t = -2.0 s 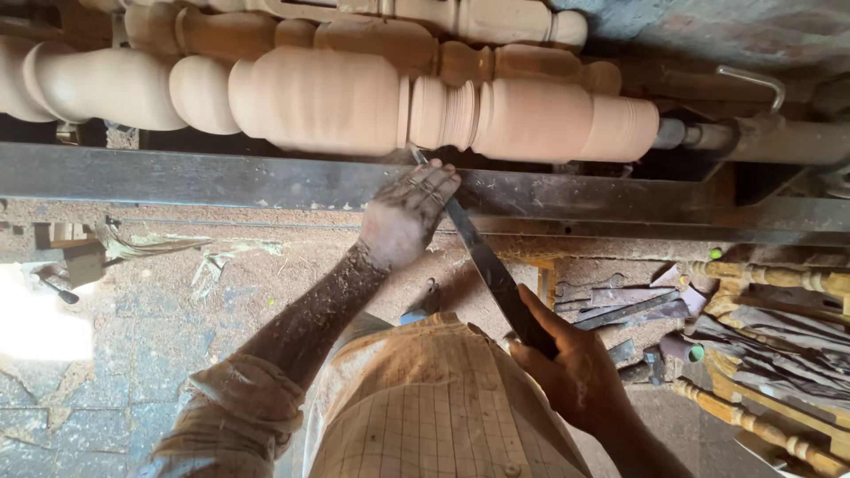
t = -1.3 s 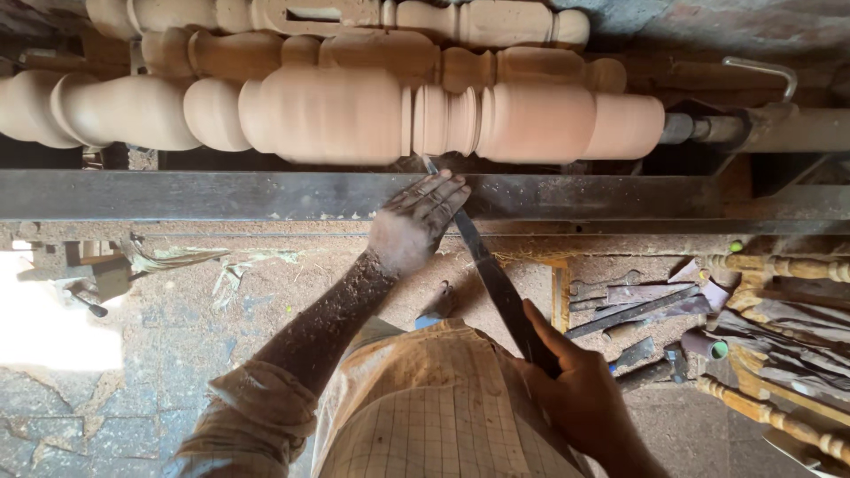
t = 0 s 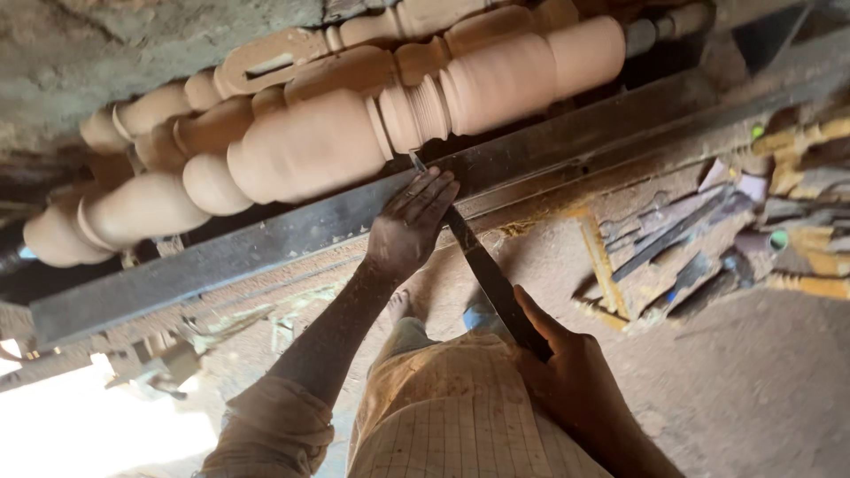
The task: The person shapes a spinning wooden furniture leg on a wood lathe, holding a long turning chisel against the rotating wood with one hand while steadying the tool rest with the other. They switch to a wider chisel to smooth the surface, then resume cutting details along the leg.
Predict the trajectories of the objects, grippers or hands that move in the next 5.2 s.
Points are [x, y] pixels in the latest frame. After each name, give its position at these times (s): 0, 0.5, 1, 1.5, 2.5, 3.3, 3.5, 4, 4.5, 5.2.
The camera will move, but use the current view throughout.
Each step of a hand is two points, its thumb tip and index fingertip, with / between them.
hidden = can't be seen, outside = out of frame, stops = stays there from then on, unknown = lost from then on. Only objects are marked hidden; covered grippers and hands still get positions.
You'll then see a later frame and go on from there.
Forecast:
dark pointed turning chisel: [483, 263] [452, 270] [465, 271] [443, 277] [495, 267] [644, 372] [703, 313] hidden hidden [687, 270]
wide chisel with blue band: [681, 283] [681, 283] [681, 283] [681, 283] [681, 283] [681, 283] [681, 283] [681, 283] [681, 283] outside
left hand: [440, 210]/[454, 187] [434, 207]/[452, 186] [433, 203]/[452, 187] [433, 208]/[454, 182] [445, 213]/[458, 182] [426, 333]/[421, 306] [415, 352]/[399, 335] [426, 387]/[409, 374] [430, 432]/[409, 423] [435, 409]/[415, 395]
right hand: [513, 350]/[522, 288] [457, 358]/[488, 304] [476, 363]/[501, 305] [438, 363]/[474, 304] [506, 352]/[519, 285] [609, 398]/[602, 409] [654, 318]/[653, 344] [642, 266]/[647, 283] [639, 259]/[648, 272] [664, 292]/[672, 294]

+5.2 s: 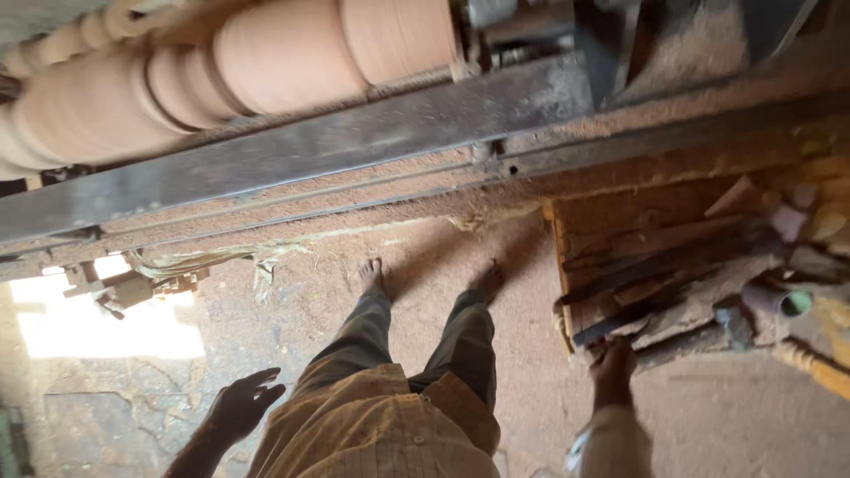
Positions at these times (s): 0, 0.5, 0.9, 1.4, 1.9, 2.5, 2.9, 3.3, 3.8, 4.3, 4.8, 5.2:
wide chisel with blue band: [651, 332] [447, 255] [373, 216] [366, 198] [379, 198] [391, 167] [370, 183] [383, 191] [392, 173] [379, 184] [342, 216] [322, 224]
left hand: [292, 383]/[287, 363] [299, 303]/[287, 272] [297, 217]/[308, 188] [296, 185]/[304, 163] [318, 177]/[312, 159] [322, 169]/[308, 139] [315, 178]/[302, 143] [322, 181]/[309, 152] [325, 156]/[313, 134] [305, 164]/[307, 141] [272, 193]/[282, 174] [244, 205]/[249, 175]
right hand: [609, 323]/[625, 328] [443, 340]/[463, 291] [330, 295]/[348, 237] [319, 268]/[339, 203] [331, 244]/[348, 184] [387, 210]/[388, 155] [341, 251]/[352, 178] [356, 242]/[373, 183] [397, 216]/[398, 159] [348, 251]/[370, 185] [241, 294]/[289, 230] [204, 299]/[267, 238]

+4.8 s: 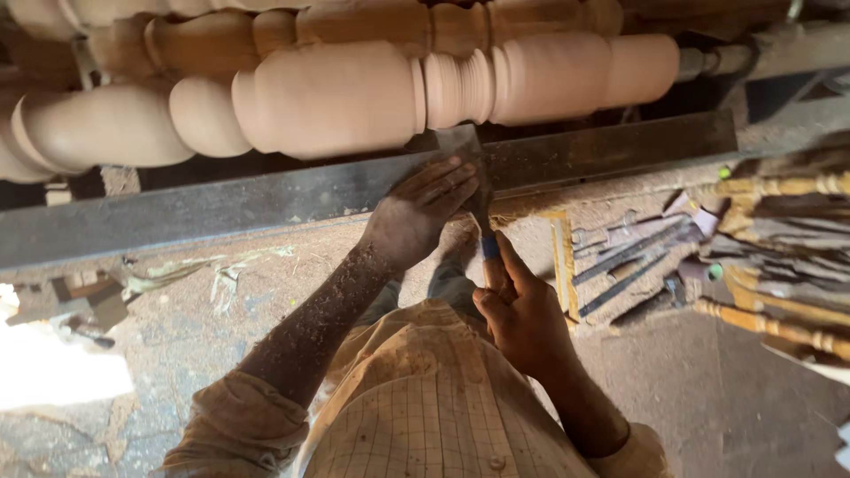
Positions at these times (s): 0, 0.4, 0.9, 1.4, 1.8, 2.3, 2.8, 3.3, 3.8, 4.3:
wide chisel with blue band: [483, 220] [465, 228] [430, 223] [481, 243] [489, 207] [494, 198] [497, 188] [490, 205] [460, 221] [476, 217]
left hand: [448, 201]/[478, 185] [436, 211]/[465, 185] [428, 199]/[446, 183] [451, 227]/[464, 206] [460, 196]/[460, 177] [452, 186]/[462, 165] [451, 181]/[455, 162] [453, 192]/[464, 167] [433, 203]/[457, 184] [445, 205]/[462, 182]
right hand: [479, 292]/[499, 234] [444, 300]/[481, 241] [384, 288]/[442, 223] [477, 311]/[492, 244] [521, 261]/[508, 202] [533, 238]/[513, 188] [540, 225]/[519, 182] [520, 249]/[507, 201] [464, 293]/[480, 228] [499, 284]/[503, 224]

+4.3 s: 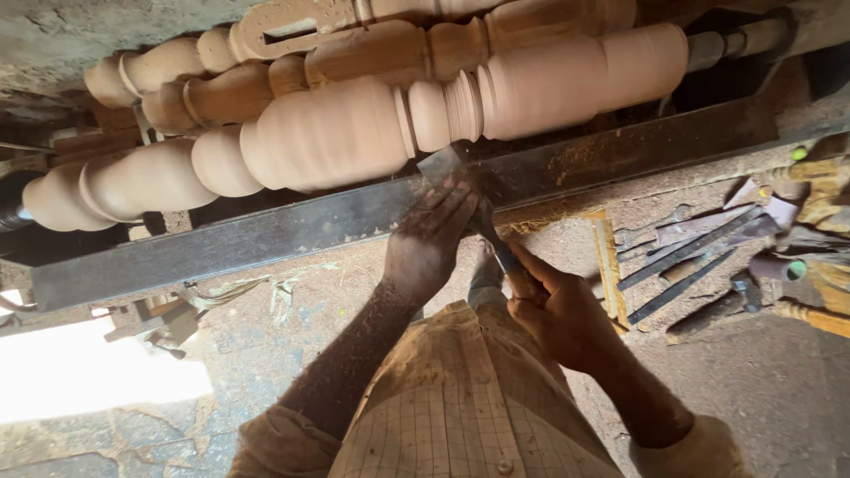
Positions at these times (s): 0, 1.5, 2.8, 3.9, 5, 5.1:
wide chisel with blue band: [489, 235] [449, 241] [482, 229] [507, 296] [691, 290] [691, 290]
left hand: [459, 224]/[472, 201] [424, 218]/[448, 200] [462, 214]/[471, 192] [486, 292]/[507, 276] [462, 367]/[460, 334] [457, 375]/[448, 341]
right hand: [513, 303]/[517, 241] [418, 313]/[459, 254] [517, 301]/[499, 225] [521, 370]/[526, 354] [635, 267]/[635, 275] [627, 261]/[627, 269]

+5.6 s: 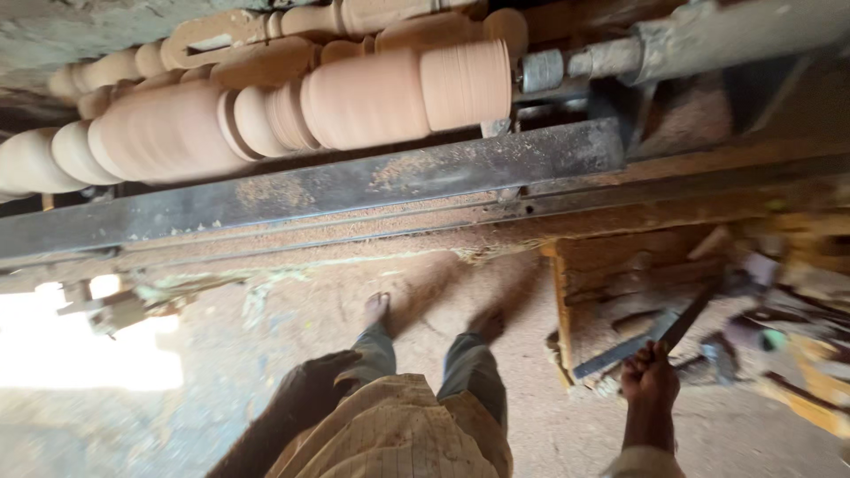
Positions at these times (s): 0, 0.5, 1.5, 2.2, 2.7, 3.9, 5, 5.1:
long round-nosed turning chisel: [685, 321] [493, 368] [332, 333] [339, 331] [389, 333] [325, 332] [333, 330] [343, 327]
left hand: [356, 385]/[359, 358] [316, 303]/[313, 271] [341, 229]/[353, 201] [343, 227]/[358, 196] [357, 207]/[368, 194] [347, 213]/[363, 190] stops
right hand: [671, 315]/[652, 321] outside [312, 461]/[366, 414] [316, 474]/[370, 420] outside/[442, 426] [280, 455]/[348, 411] [303, 470]/[369, 417] [313, 473]/[379, 417]

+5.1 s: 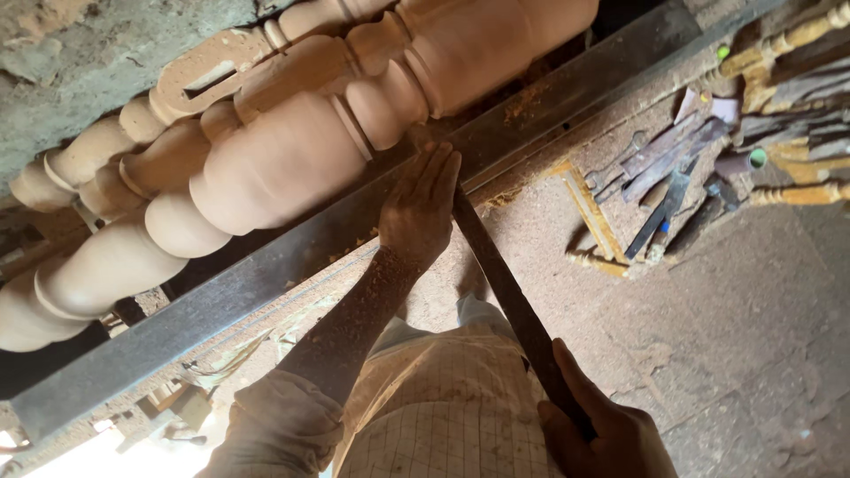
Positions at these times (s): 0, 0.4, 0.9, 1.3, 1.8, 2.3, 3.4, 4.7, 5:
long round-nosed turning chisel: [502, 279] [544, 260] [579, 196] [563, 210] [544, 250] [514, 282] [494, 286] [544, 243] [565, 212]
left hand: [444, 184]/[452, 156] [440, 173]/[451, 150] [452, 162]/[441, 145] [446, 158]/[445, 141] [429, 181]/[444, 147] [453, 180]/[459, 143] [461, 181]/[464, 146] [451, 164]/[450, 134] [454, 158]/[441, 129]
right hand: [546, 408]/[566, 338] [622, 374]/[619, 301] [688, 264]/[663, 210] [673, 285]/[658, 236] [625, 350]/[626, 284] [544, 390]/[569, 330] [510, 407]/[545, 351] [616, 337]/[615, 281] [657, 297]/[633, 242]

